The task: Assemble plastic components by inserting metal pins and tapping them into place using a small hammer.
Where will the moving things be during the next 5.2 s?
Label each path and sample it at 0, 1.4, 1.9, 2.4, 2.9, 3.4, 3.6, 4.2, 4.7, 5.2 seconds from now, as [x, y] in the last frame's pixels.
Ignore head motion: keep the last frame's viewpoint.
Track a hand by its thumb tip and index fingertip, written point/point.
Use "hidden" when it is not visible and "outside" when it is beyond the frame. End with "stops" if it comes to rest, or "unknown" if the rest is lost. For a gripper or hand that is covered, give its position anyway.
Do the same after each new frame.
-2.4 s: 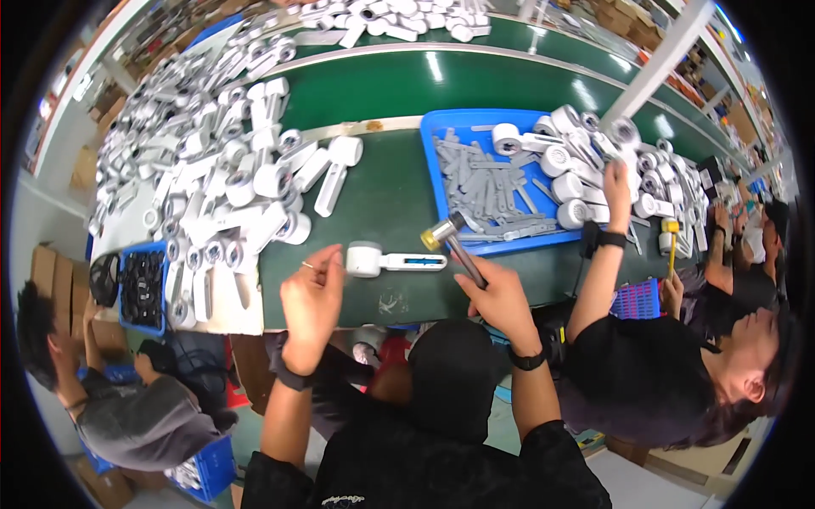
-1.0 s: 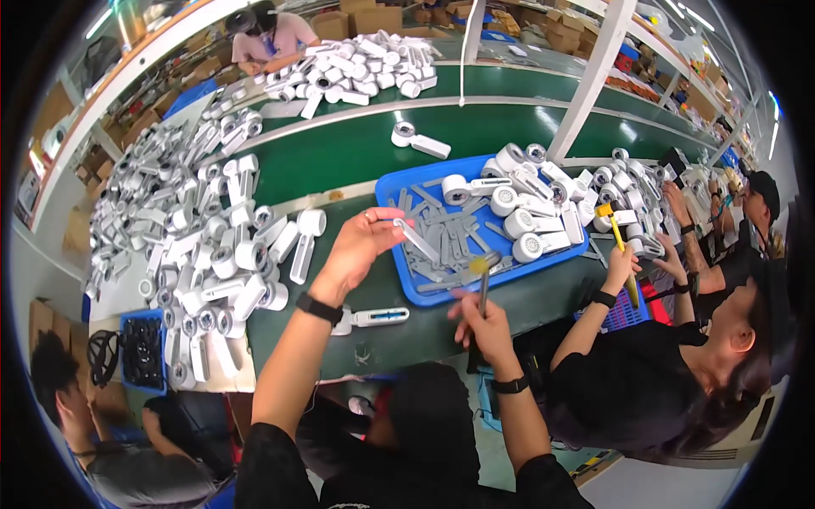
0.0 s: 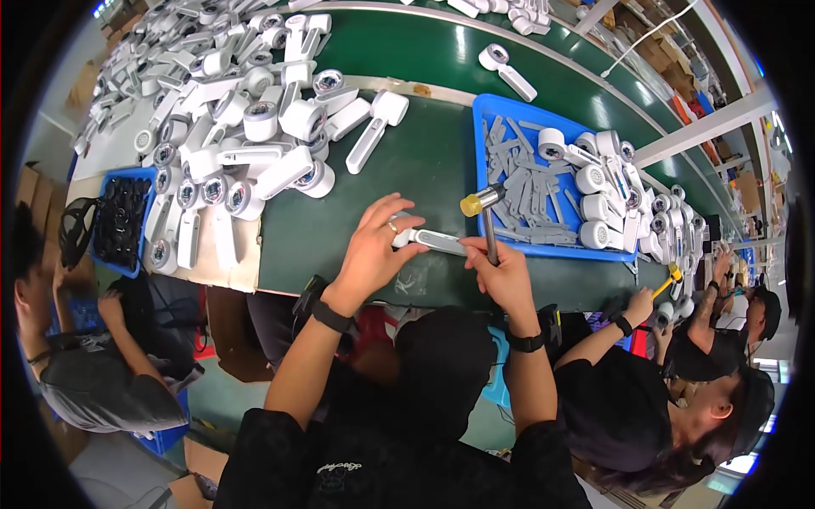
small hammer with yellow tip: [490, 235] [479, 249] [479, 227] [492, 230] [498, 275] [485, 272] [503, 268] [511, 245] [468, 250] [456, 241]
white handheld fan body: [423, 238] [418, 257] [415, 234] [432, 237] [406, 237] [405, 238] [403, 237] [434, 217] stops
gray plastic cover strip: [439, 242] [438, 260] [441, 245] [457, 249] [437, 245] [437, 245] [437, 245] [416, 239] stops
left hand: [420, 249]/[420, 225] [423, 266]/[434, 253] [423, 259]/[445, 248] [431, 261]/[452, 251] [421, 254]/[436, 247] [427, 254]/[434, 246] [427, 256]/[435, 245] [401, 252]/[425, 246] [407, 255]/[404, 235] [408, 254]/[406, 238]
right hand: [469, 249]/[462, 242] [460, 261]/[451, 259] [462, 244]/[454, 243] [468, 245]/[462, 243] [500, 291]/[503, 279] [492, 289]/[495, 277] [501, 286]/[504, 272] [515, 258]/[497, 251] [481, 272]/[484, 252] [466, 264]/[466, 248]

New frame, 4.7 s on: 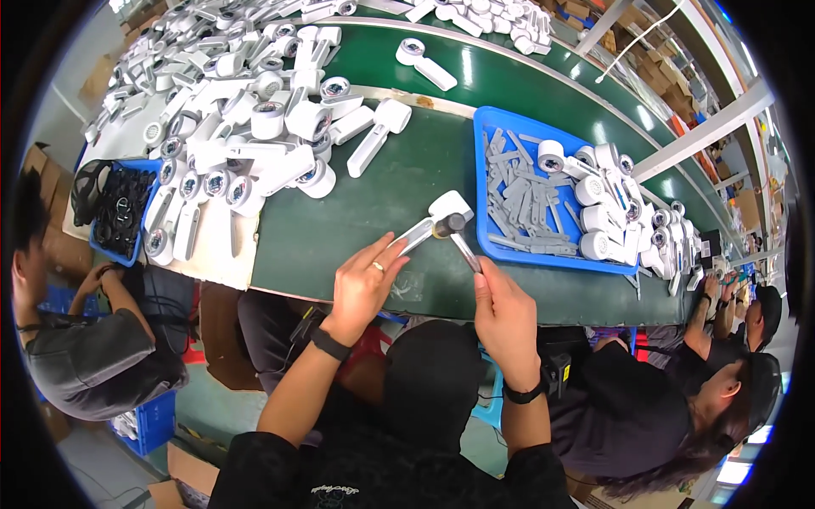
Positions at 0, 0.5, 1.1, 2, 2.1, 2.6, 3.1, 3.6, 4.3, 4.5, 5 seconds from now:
small hammer with yellow tip: [469, 255] [456, 245] [504, 254] [485, 275] [483, 275] [480, 275] [488, 288] [520, 283] [537, 265] [539, 262] [515, 248]
white handheld fan body: [430, 224] [428, 226] [431, 220] [226, 62] [247, 63] hidden hidden hidden hidden hidden hidden
white handheld fan body: [563, 160] [563, 160] [563, 160] [563, 160] [563, 160] [563, 160] [570, 164] [544, 128] [427, 252] [433, 249] [426, 250]
left hand: [405, 261]/[403, 239] [406, 259]/[405, 241] [404, 256]/[400, 236] [240, 69]/[225, 75] [249, 74]/[232, 80] [292, 82]/[275, 74] [543, 169]/[550, 135] [509, 149]/[505, 115] [421, 265]/[418, 209] [428, 258]/[426, 219] [419, 254]/[418, 221]
right hand: [481, 277]/[485, 257] [465, 269]/[466, 253] [493, 274]/[485, 271] [475, 284]/[473, 286] [475, 285]/[474, 287] [473, 284]/[471, 280] [480, 299]/[468, 297] [501, 294]/[490, 296] [517, 275]/[506, 262] [516, 268]/[513, 253] [497, 257]/[497, 243]

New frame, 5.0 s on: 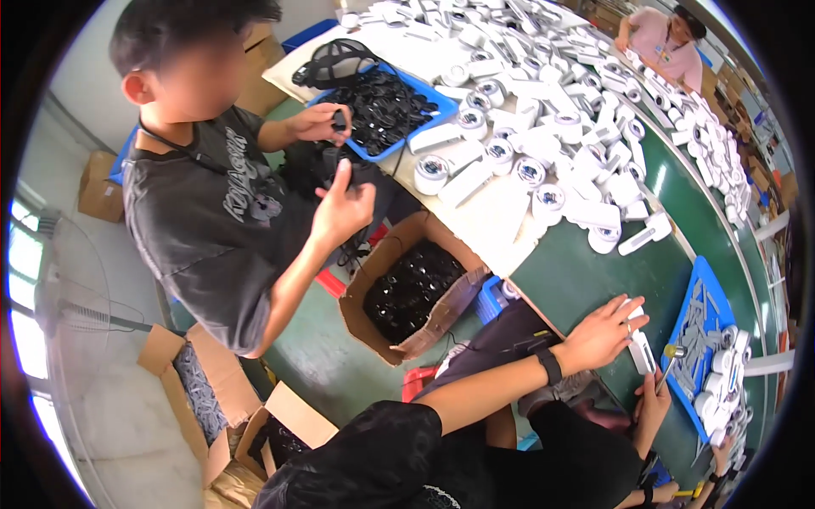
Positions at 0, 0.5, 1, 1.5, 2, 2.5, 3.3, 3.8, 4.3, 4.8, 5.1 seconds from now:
small hammer with yellow tip: [663, 375] [676, 403] [668, 425] [669, 424] [671, 416] [670, 410] [663, 407] [660, 407] [659, 406] [661, 404] [670, 415]
gray plastic cover strip: hidden hidden hidden hidden [672, 323] [664, 333] [676, 243] stops
left hand: [627, 341]/[644, 317] [625, 333]/[649, 307] [693, 338]/[698, 330] [703, 350]/[704, 348] [659, 312]/[664, 309] [643, 314]/[656, 317] [669, 263]/[667, 252] [699, 294]/[703, 298] [710, 302]/[709, 299] [713, 324]/[710, 318] [727, 334]/[721, 333]
right hand: [651, 375]/[653, 365] [666, 395]/[654, 392] [668, 415]/[657, 410] [670, 411]/[660, 407] [667, 405]/[657, 403] [664, 399]/[655, 398] [660, 398]/[652, 397] [657, 398]/[649, 397] [657, 396]/[651, 396] [658, 394]/[648, 395] [666, 404]/[655, 401]

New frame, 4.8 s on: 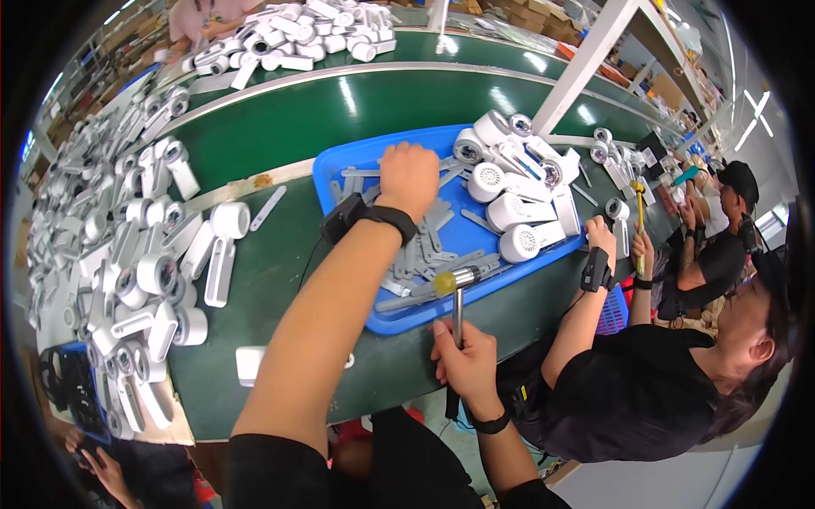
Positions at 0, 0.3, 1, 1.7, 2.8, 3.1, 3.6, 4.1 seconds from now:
small hammer with yellow tip: [457, 323] [486, 312] [434, 328] [380, 327] [379, 324] [365, 315] [364, 305] [368, 307]
white handheld fan body: [287, 364] [287, 364] [287, 364] [292, 356] [299, 353] [301, 353] [295, 341] [298, 343]
gray plastic cover strip: hidden [408, 170] [371, 340] [326, 353] [327, 345] [322, 340] [321, 328] [326, 330]
left hand: [431, 168]/[422, 168] [414, 193]/[411, 199] [308, 388]/[282, 367] [306, 365]/[287, 345] [304, 360]/[294, 346] [281, 375]/[290, 340] [233, 422]/[225, 367] [243, 503]/[213, 469]
right hand: [435, 326]/[430, 334] [463, 316]/[450, 323] [403, 342]/[402, 344] [358, 345]/[353, 340] [350, 332]/[347, 330] [342, 328]/[339, 324] [345, 320]/[344, 315] [349, 323]/[347, 321]

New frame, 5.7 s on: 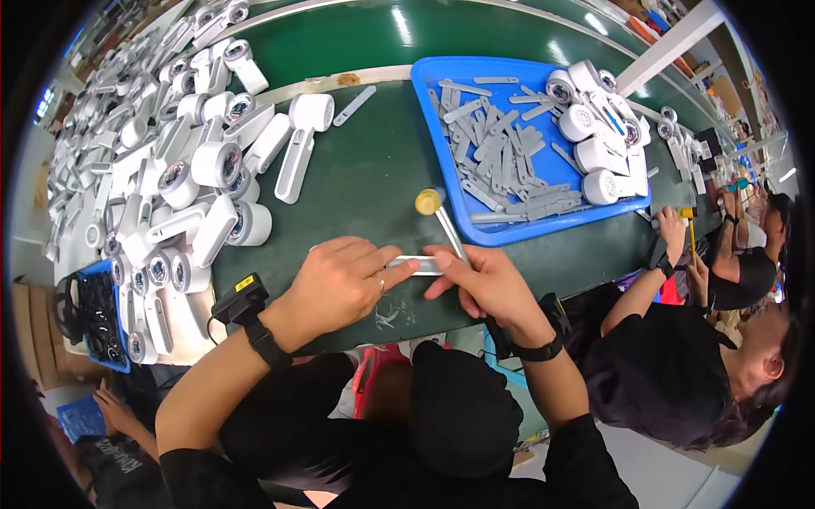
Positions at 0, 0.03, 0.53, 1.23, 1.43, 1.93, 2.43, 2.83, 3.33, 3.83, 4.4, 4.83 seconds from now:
small hammer with yellow tip: [458, 251] [462, 247] [481, 253] [495, 242] [490, 242] [478, 229] [460, 220] [428, 225] [401, 234] [403, 232] [477, 212] [468, 221]
white handheld fan body: [385, 263] [385, 263] [366, 235] [363, 241] [386, 224] [388, 204] [385, 212] [385, 211] [375, 218] [372, 209] [403, 210] [371, 231]
gray plastic cover strip: [413, 265] [415, 265] [395, 233] [393, 238] [386, 263] [377, 224] [366, 223] [366, 221] [350, 232] [349, 222] hidden hidden
left hand: [394, 274]/[408, 263] [391, 270]/[404, 258] [375, 245]/[390, 234] [370, 249]/[391, 241] [379, 254]/[400, 256] [367, 261]/[370, 221] [345, 252]/[352, 226] [345, 249]/[353, 222] [347, 249]/[317, 179] [354, 239]/[333, 185] [423, 244]/[397, 254] [370, 245]/[364, 218]
right hand: [442, 257]/[428, 255] [451, 255]/[435, 252] [484, 274]/[485, 240] [491, 261]/[488, 231] [493, 253]/[476, 238] [485, 253]/[479, 233] [460, 245]/[466, 223] [449, 247]/[453, 227] [419, 260]/[416, 238] [412, 253]/[420, 239] [442, 236]/[445, 226] [449, 248]/[448, 222]

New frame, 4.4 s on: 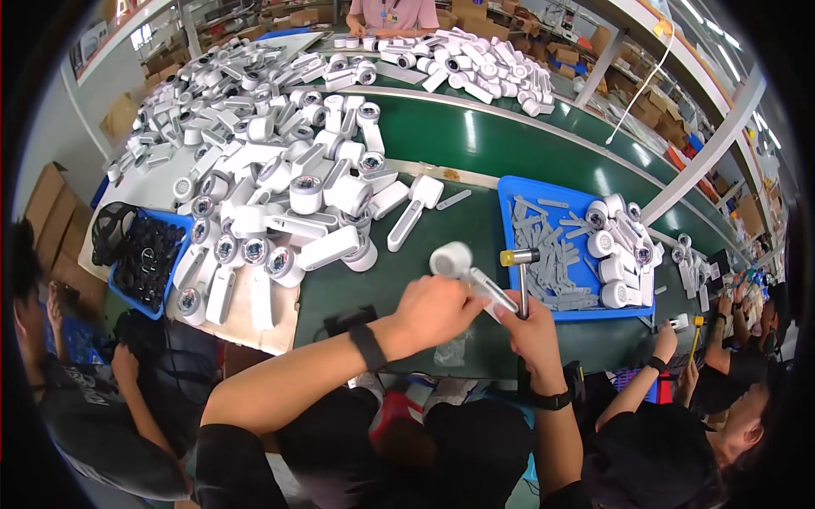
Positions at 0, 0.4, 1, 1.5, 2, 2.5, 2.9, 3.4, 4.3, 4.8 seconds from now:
small hammer with yellow tip: [523, 293] [516, 298] [573, 336] [557, 341] [555, 334] [551, 317] [543, 297] [514, 295] [504, 302] [502, 305]
white handheld fan body: [474, 279] [448, 288] [454, 292] [454, 292] [454, 292] [454, 292] [454, 292] [442, 298] [444, 300] [451, 300]
gray plastic cover strip: [529, 203] [529, 203] [529, 203] [529, 203] [532, 190] [502, 298] [492, 294] [463, 301] [463, 308] [469, 308]
left hand: [484, 305]/[459, 311] [442, 299]/[443, 277] [490, 251]/[488, 230] [514, 190]/[517, 186] [520, 195]/[519, 189] [493, 295]/[506, 279] [463, 295]/[472, 257] [443, 310]/[447, 289] [440, 315]/[445, 295] [452, 316]/[469, 303]
right hand: [496, 304]/[497, 300] [499, 314]/[500, 297] [558, 338]/[548, 348] [543, 341]/[536, 350] [540, 335]/[534, 344] [533, 313]/[519, 303] [516, 298]/[512, 299] [489, 301]/[484, 298] [485, 303]/[475, 309] [484, 302]/[474, 307]

